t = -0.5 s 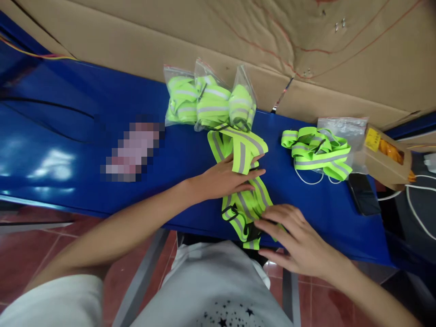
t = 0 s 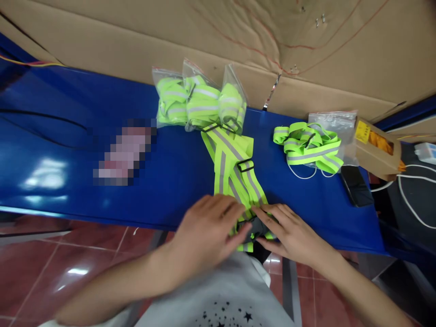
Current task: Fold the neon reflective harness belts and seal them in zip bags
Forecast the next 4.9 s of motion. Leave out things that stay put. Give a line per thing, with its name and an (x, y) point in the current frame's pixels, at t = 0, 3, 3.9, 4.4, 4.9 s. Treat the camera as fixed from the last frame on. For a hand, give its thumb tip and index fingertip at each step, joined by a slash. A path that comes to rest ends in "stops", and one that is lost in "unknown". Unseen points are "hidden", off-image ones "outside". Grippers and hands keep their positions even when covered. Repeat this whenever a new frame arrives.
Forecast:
neon reflective harness belt: (237, 182) hidden hidden hidden (233, 226)

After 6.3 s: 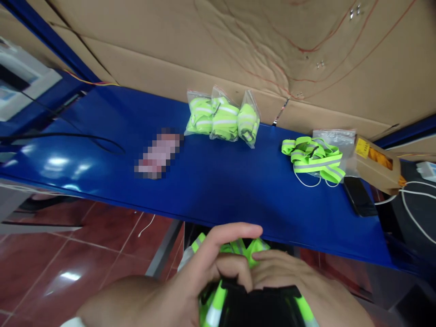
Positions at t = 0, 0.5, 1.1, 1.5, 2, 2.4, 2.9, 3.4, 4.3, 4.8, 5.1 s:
neon reflective harness belt: (249, 286) (281, 226) (256, 199) (251, 203) (249, 201) (260, 198) (252, 204) (255, 197) (251, 203) (259, 201) (259, 206)
left hand: outside/(249, 234) (280, 263)/(279, 213) (273, 181)/(273, 173) (267, 196)/(266, 196) (267, 193)/(266, 191) (270, 206)/(276, 207) (269, 204)/(275, 205) (268, 204)/(279, 201) (264, 199)/(266, 193) (271, 207)/(280, 207) (270, 207)/(279, 212)
right hand: (260, 323)/(248, 281) (294, 221)/(274, 222) (270, 157)/(264, 169) (269, 169)/(259, 166) (262, 166)/(269, 181) (267, 165)/(263, 161) (260, 186)/(251, 174) (266, 166)/(265, 177) (252, 186)/(252, 166) (270, 164)/(271, 178) (265, 167)/(261, 180)

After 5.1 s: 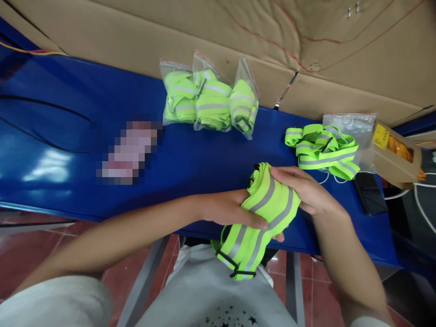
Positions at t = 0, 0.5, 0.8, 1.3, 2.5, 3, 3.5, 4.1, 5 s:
neon reflective harness belt: (259, 221) (248, 220) (263, 202) (263, 210) (263, 193) (275, 185) (285, 174) (263, 177) (267, 167)
left hand: (274, 227)/(284, 228) (270, 211)/(281, 215) (275, 225)/(287, 215) (271, 242)/(291, 239) (266, 222)/(275, 220) (271, 211)/(262, 227) (264, 183)/(245, 155) (255, 180)/(257, 176) (280, 186)/(266, 155)
right hand: (267, 169)/(260, 182) (248, 194)/(246, 182) (267, 171)/(269, 164) (266, 173)/(256, 177) (275, 172)/(251, 174) (279, 163)/(269, 163) (295, 163)/(284, 156) (258, 187)/(263, 162) (280, 162)/(284, 152)

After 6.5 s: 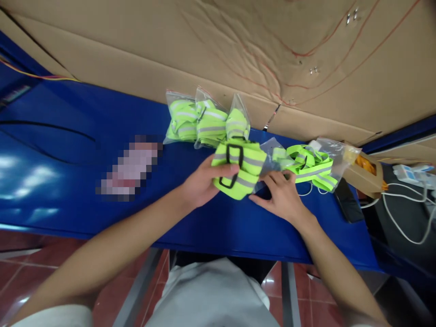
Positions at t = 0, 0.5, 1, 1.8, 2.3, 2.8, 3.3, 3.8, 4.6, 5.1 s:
neon reflective harness belt: (238, 168) (251, 200) (249, 195) (246, 188) (246, 187) (247, 175) (251, 175) (255, 159) (255, 172) (276, 193)
clear zip bag: (271, 158) (260, 161) (260, 161) (258, 156) (260, 147) (259, 128) (256, 132) (252, 150) (257, 176) (278, 189)
left hand: (243, 169)/(248, 157) (258, 209)/(262, 190) (258, 207)/(260, 185) (258, 185)/(246, 177) (255, 176)/(243, 174) (248, 168)/(238, 163) (255, 170)/(251, 161) (263, 181)/(262, 168) (262, 184)/(273, 205) (244, 186)/(250, 182)
right hand: (252, 192)/(258, 184) (261, 185)/(257, 186) (268, 183)/(262, 183) (265, 185)/(264, 181) (263, 189)/(264, 185) (252, 191)/(253, 179) (253, 186)/(251, 181) (266, 183)/(265, 179) (287, 197)/(279, 191) (304, 181)/(297, 182)

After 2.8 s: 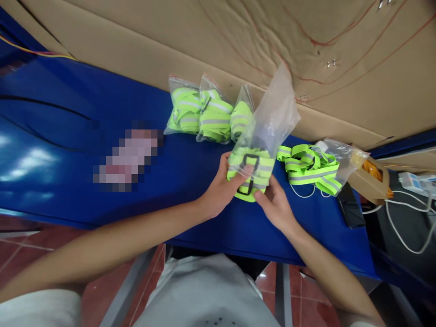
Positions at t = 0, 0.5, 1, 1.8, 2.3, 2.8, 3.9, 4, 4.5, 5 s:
neon reflective harness belt: (250, 173) (255, 173) (260, 156) (260, 170) (280, 194) (238, 199) (238, 205) (238, 205) (237, 214) (238, 219)
clear zip bag: (267, 123) (265, 127) (257, 146) (261, 174) (283, 189) (242, 189) (243, 195) (243, 195) (242, 203) (242, 208)
left hand: (252, 165)/(241, 160) (260, 168)/(256, 158) (267, 181)/(266, 166) (267, 184)/(275, 206) (250, 185)/(255, 181) (259, 174)/(252, 171) (260, 177)/(261, 180) (261, 180)/(261, 180) (263, 181)/(261, 183) (266, 191)/(266, 184)
right hand: (254, 190)/(256, 177) (256, 185)/(254, 179) (270, 182)/(268, 178) (292, 199)/(284, 192) (313, 183)/(304, 184) (274, 175)/(272, 175) (272, 184)/(275, 187) (271, 186)/(273, 188) (265, 191)/(268, 193) (262, 195)/(266, 197)

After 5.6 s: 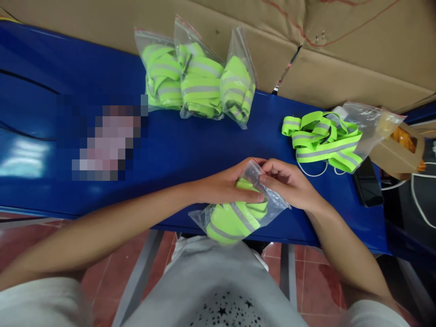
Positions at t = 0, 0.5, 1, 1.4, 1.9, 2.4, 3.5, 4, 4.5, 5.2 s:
neon reflective harness belt: (236, 213) (238, 208) (237, 209) (235, 209) (237, 208) (233, 197) hidden (267, 103) stops
clear zip bag: (240, 204) (240, 202) (237, 204) (235, 203) (236, 200) (234, 191) hidden (268, 98) stops
left hand: (266, 199)/(271, 166) (257, 157)/(256, 163) (258, 163)/(255, 167) (261, 166)/(255, 169) (256, 156)/(251, 163) (254, 151)/(248, 154) unknown
right hand: (259, 178)/(264, 182) (261, 175)/(262, 175) (259, 174)/(264, 178) (257, 174)/(260, 174) (263, 169)/(269, 178) (271, 165)/(274, 172) unknown

